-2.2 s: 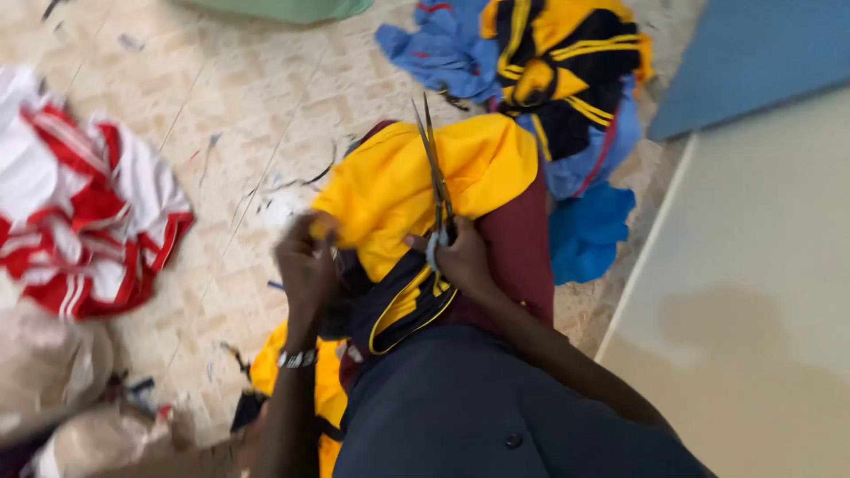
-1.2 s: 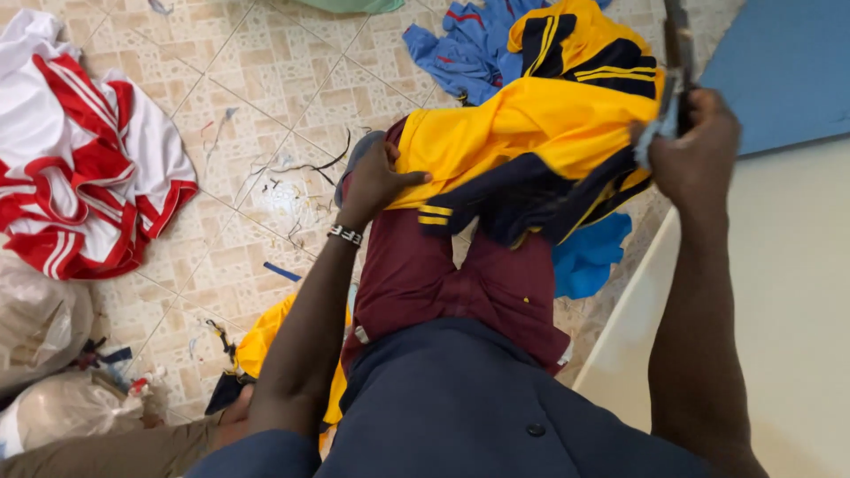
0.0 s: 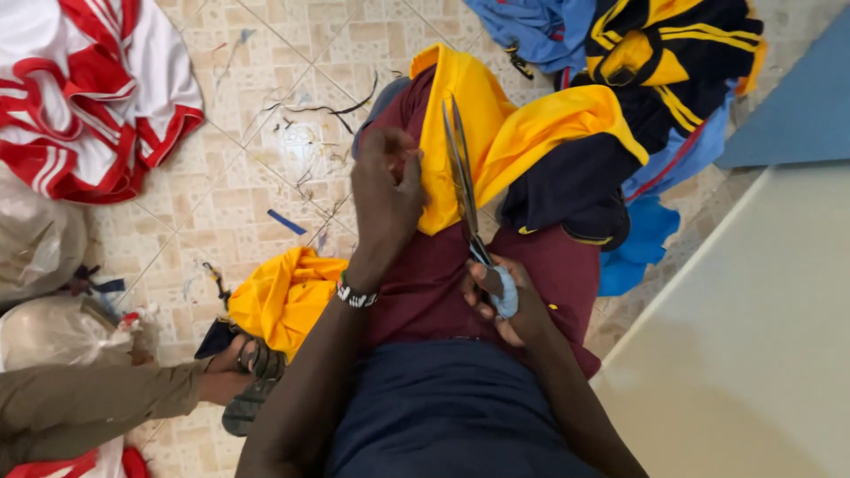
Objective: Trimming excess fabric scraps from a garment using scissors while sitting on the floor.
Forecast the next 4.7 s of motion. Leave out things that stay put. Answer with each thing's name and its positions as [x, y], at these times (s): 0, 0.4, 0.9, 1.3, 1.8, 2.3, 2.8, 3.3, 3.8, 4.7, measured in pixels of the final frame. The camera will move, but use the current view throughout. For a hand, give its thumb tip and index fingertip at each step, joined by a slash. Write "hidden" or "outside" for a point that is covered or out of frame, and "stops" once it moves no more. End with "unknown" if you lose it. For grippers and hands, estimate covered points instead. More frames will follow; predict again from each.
large scissors with blue-wrapped handle: [471, 226] [466, 224] [478, 280] [470, 265] [466, 256] [464, 253] [456, 245] [488, 261] [491, 259] [477, 260]
yellow and navy jersey: [525, 153] [520, 148] [517, 145] [521, 146] [523, 142] [524, 139] [528, 137] [518, 135] [525, 138] [527, 142]
left hand: [418, 154]/[411, 144] [425, 173]/[428, 167] [415, 173]/[414, 173] [417, 190]/[420, 166] [420, 178]/[416, 174] [421, 171]/[421, 159] [423, 178]/[427, 165] [425, 186]/[404, 153] [404, 180]/[405, 181] [419, 184]/[418, 176]
right hand: [472, 261]/[470, 277] [470, 259]/[467, 279] [518, 337]/[495, 341] [523, 309]/[500, 328] [524, 295]/[498, 321] [518, 291]/[496, 317] [520, 286]/[485, 308] [528, 320]/[505, 335] [525, 315]/[504, 334] [511, 320]/[494, 329]

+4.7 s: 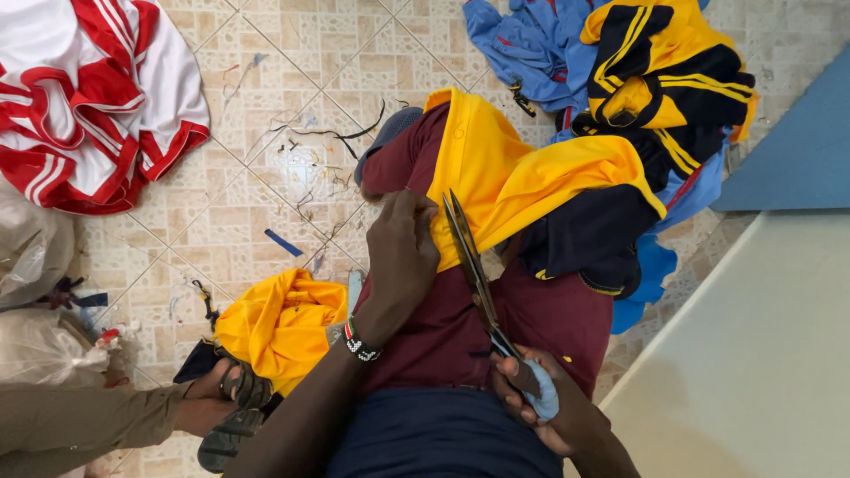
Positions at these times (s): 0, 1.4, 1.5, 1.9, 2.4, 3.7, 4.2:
large scissors with blue-wrapped handle: [482, 296] [463, 282] [475, 282] [495, 319] [467, 301] [534, 237] [597, 164]
yellow and navy jersey: [538, 186] [535, 183] [536, 180] [526, 177] [524, 177] [516, 177] [560, 184]
left hand: [430, 219]/[430, 211] [421, 208]/[428, 205] [420, 210]/[426, 206] [422, 215]/[424, 212] [413, 212]/[417, 212] [429, 241]/[418, 231] [478, 245]/[498, 211]
right hand: [514, 359]/[496, 367] [500, 340]/[490, 350] [510, 342]/[495, 352] [552, 382]/[525, 394] [529, 348]/[506, 371] [501, 309]/[526, 309] [518, 247]/[553, 252]

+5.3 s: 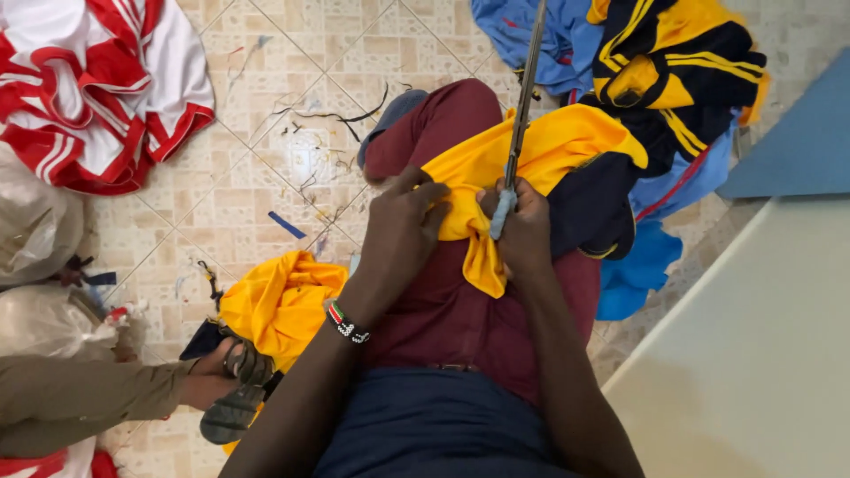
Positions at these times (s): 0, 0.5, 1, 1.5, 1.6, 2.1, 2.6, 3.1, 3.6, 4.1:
large scissors with blue-wrapped handle: [519, 122] [526, 130] [533, 221] [477, 289] [472, 281] [460, 276] [456, 272] [511, 280] [494, 301] [534, 216]
left hand: [443, 206]/[447, 194] [418, 174]/[430, 177] [394, 172]/[403, 176] [395, 176]/[404, 176] [398, 178]/[402, 180] [394, 175]/[402, 172] [396, 176]/[401, 178] [403, 194]/[441, 149] [427, 188]/[431, 185] [414, 238]/[391, 158]
right hand: [474, 191]/[492, 195] [482, 189]/[500, 196] [507, 304]/[517, 291] [544, 342]/[514, 361] [538, 331]/[514, 351] [500, 337]/[494, 351] [501, 328]/[483, 344] [564, 341]/[523, 352] [544, 371]/[541, 392] [509, 279]/[529, 261]

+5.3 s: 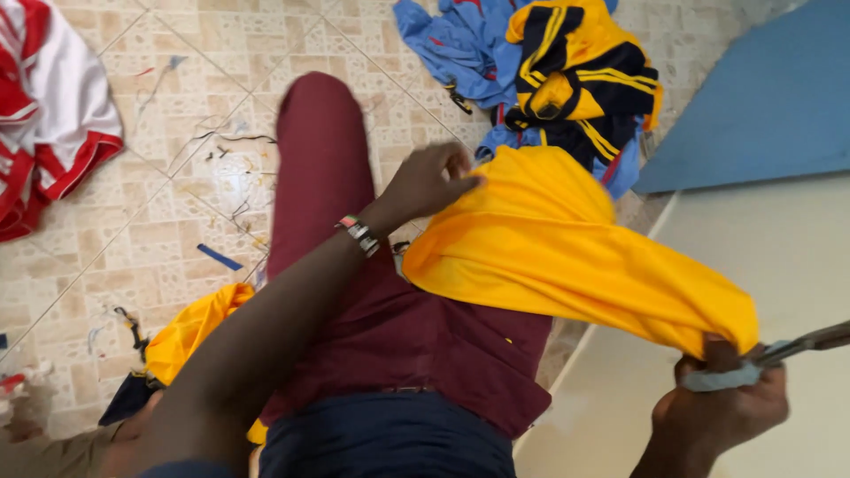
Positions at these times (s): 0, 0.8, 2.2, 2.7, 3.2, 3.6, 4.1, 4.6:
large scissors with blue-wrapped handle: [810, 343] [587, 123] [463, 249] [409, 309] [383, 300] [361, 271] [552, 243] [621, 202]
yellow and navy jersey: [558, 252] [510, 210] [455, 208] [449, 207] [439, 211] [443, 209] [470, 210] [556, 250]
left hand: [477, 182]/[463, 173] [479, 164]/[493, 144] [350, 224]/[335, 201] [311, 215]/[314, 209] [300, 214]/[299, 212] [314, 222]/[314, 220] [393, 250]/[399, 214] outside
right hand: [723, 337]/[740, 346] [503, 203]/[553, 178] [439, 331]/[455, 296] [452, 375]/[453, 380] [444, 340]/[432, 367] [395, 330]/[395, 342] [547, 304]/[533, 301] [567, 277]/[580, 275]

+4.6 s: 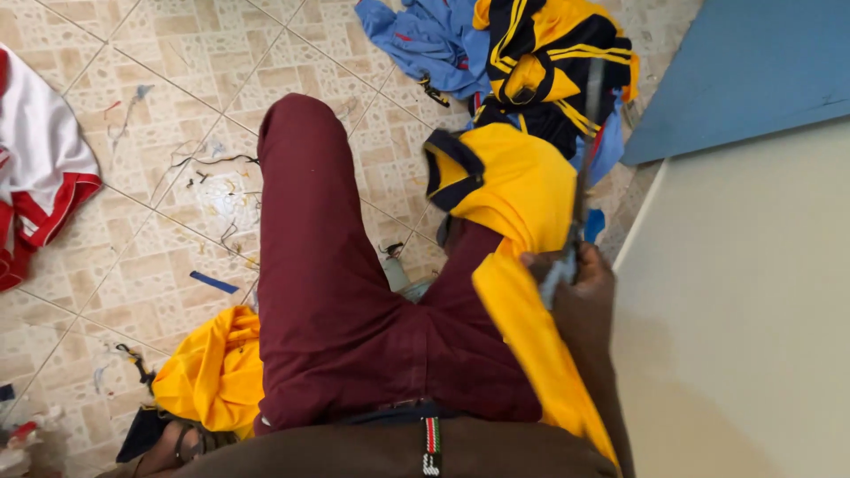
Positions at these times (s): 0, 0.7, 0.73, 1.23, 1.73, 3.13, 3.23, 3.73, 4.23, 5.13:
large scissors with blue-wrapped handle: [582, 186] [531, 217] [522, 217] [606, 255] [748, 208] [510, 246] [513, 246] [517, 253] [525, 260] [572, 280]
yellow and navy jersey: [525, 239] [508, 256] [503, 250] [495, 249] [532, 272] [452, 271] [454, 269] [463, 273] [460, 238] [462, 220]
left hand: outside [467, 238]/[456, 236] [468, 236]/[458, 233] [482, 193]/[480, 156] [497, 128]/[507, 89] [386, 245]/[387, 239] [383, 219]/[374, 227] [417, 229]/[410, 238] [419, 114]/[411, 140] [345, 206]/[363, 185]
right hand: [539, 264]/[551, 261] [486, 290]/[509, 282] [479, 297]/[501, 288] [554, 344]/[572, 322] [638, 283]/[658, 280] [480, 288]/[504, 301] [483, 285]/[508, 299] [492, 282]/[511, 298] [494, 303]/[528, 300] [543, 334]/[561, 330]

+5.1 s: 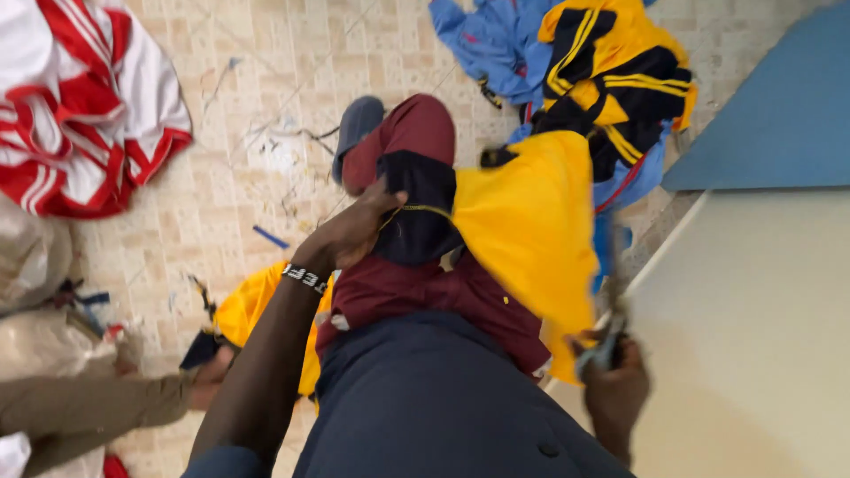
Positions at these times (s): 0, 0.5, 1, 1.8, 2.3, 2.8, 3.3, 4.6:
large scissors with blue-wrapped handle: [614, 292] [516, 251] [459, 257] [455, 254] [442, 266] [429, 258] [452, 268] [453, 270]
yellow and navy jersey: [511, 219] [491, 203] [507, 212] [511, 211] [492, 207] [494, 209] [499, 211] [501, 217]
left hand: [404, 194]/[422, 176] [407, 215]/[395, 151] [382, 200]/[386, 173] [385, 193]/[393, 198] [366, 194]/[373, 197] [369, 196]/[376, 202] [379, 215]/[384, 194] [379, 211]/[382, 214]
right hand: [577, 340]/[595, 339] [488, 310]/[508, 304] [463, 300]/[477, 316] [467, 291]/[479, 317] [478, 296]/[483, 319] [462, 291]/[467, 309] [487, 299]/[493, 318] [487, 297]/[487, 320]

